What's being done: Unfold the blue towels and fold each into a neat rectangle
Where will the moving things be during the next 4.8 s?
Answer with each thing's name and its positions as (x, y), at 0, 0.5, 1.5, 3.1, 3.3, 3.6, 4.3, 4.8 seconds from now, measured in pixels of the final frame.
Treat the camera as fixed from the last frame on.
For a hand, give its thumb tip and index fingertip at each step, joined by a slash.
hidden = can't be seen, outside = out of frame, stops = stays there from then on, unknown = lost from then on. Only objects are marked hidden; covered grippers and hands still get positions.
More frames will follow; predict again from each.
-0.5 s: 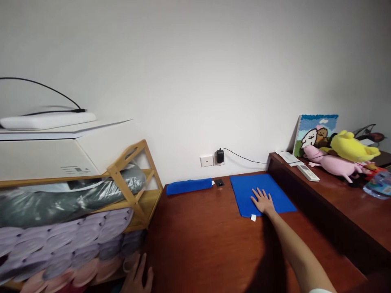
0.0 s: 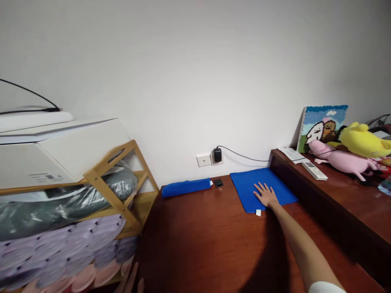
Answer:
blue towel: (186, 187) (186, 187) (188, 192) (193, 290) (201, 241) outside outside (229, 279)

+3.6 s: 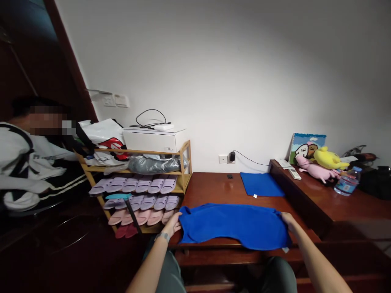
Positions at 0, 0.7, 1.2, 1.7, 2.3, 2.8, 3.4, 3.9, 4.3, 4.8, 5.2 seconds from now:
blue towel: (234, 224) (233, 232) (230, 224) stops
left hand: (186, 209)/(185, 212) (174, 231)/(178, 226) (188, 226)/(192, 216) (187, 209)/(187, 201) (197, 207)/(195, 200) unknown
right hand: (276, 209)/(279, 215) (289, 228)/(288, 225) (262, 222)/(260, 216) (263, 218)/(262, 211) (262, 216)/(262, 208) (261, 214)/(261, 206) (233, 206)/(232, 199) (237, 201)/(238, 195) (260, 204)/(262, 199) stops

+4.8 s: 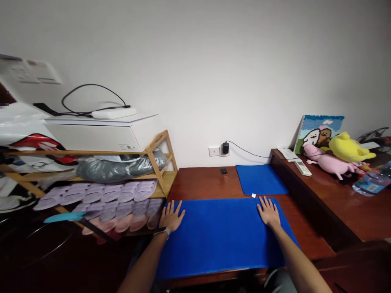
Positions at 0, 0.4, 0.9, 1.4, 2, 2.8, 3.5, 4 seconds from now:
left hand: (183, 210)/(180, 201) (231, 209)/(230, 199) (179, 207)/(174, 199) (179, 206)/(175, 198) (197, 206)/(196, 197) (181, 210)/(177, 200) (188, 209)/(186, 199) (183, 234)/(183, 221)
right hand: (258, 204)/(260, 197) (258, 205)/(260, 197) (258, 206)/(261, 198) (259, 204)/(261, 196) (244, 200)/(244, 192) (266, 206)/(269, 198) (247, 208)/(248, 198) (265, 227)/(265, 216)

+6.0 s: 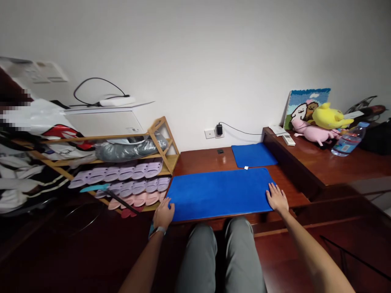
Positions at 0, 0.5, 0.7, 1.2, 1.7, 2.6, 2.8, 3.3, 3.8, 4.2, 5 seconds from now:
left hand: (171, 204)/(173, 198) (171, 204)/(173, 198) (171, 205)/(173, 198) (170, 204)/(172, 199) (170, 204)/(172, 200) (171, 205)/(173, 200) (173, 204)/(174, 202) (213, 180)/(215, 175) (183, 183)/(180, 177) stops
right hand: (268, 190)/(270, 184) (268, 191)/(270, 185) (268, 191)/(270, 185) (268, 191)/(270, 184) (268, 192)/(270, 185) (267, 192)/(269, 185) (267, 192)/(269, 185) (219, 182)/(218, 176) (261, 176)/(264, 171) stops

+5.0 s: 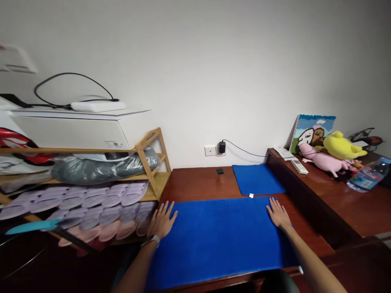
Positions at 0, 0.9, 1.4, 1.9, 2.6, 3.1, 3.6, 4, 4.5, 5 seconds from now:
left hand: (175, 212)/(172, 202) (190, 209)/(187, 200) (166, 216)/(165, 206) (210, 239)/(209, 224) (166, 244)/(162, 229) (166, 245)/(163, 230) (202, 232)/(203, 218) (184, 231)/(181, 218) (185, 226)/(184, 213) (194, 209)/(192, 200)
right hand: (267, 206)/(269, 198) (267, 206)/(270, 199) (268, 207)/(270, 199) (229, 236)/(229, 222) (281, 234)/(282, 222) (280, 235)/(282, 223) (237, 228)/(237, 214) (251, 228)/(252, 216) (263, 221)/(264, 211) (247, 207)/(248, 199)

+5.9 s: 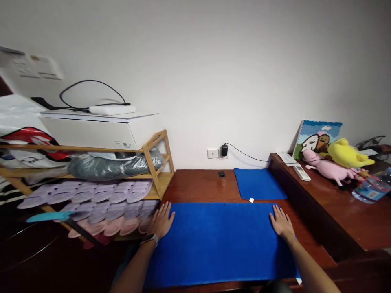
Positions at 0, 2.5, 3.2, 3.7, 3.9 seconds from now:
blue towel: (222, 242) (189, 248) (186, 246) (173, 257) (180, 253)
left hand: (172, 213)/(170, 203) (129, 290)/(135, 292) (131, 290)/(139, 290) (102, 283)/(117, 269) (82, 275)/(102, 254)
right hand: (271, 214)/(274, 206) (160, 210)/(164, 207) (165, 209)/(164, 209) (211, 204)/(212, 197) (239, 211)/(237, 205)

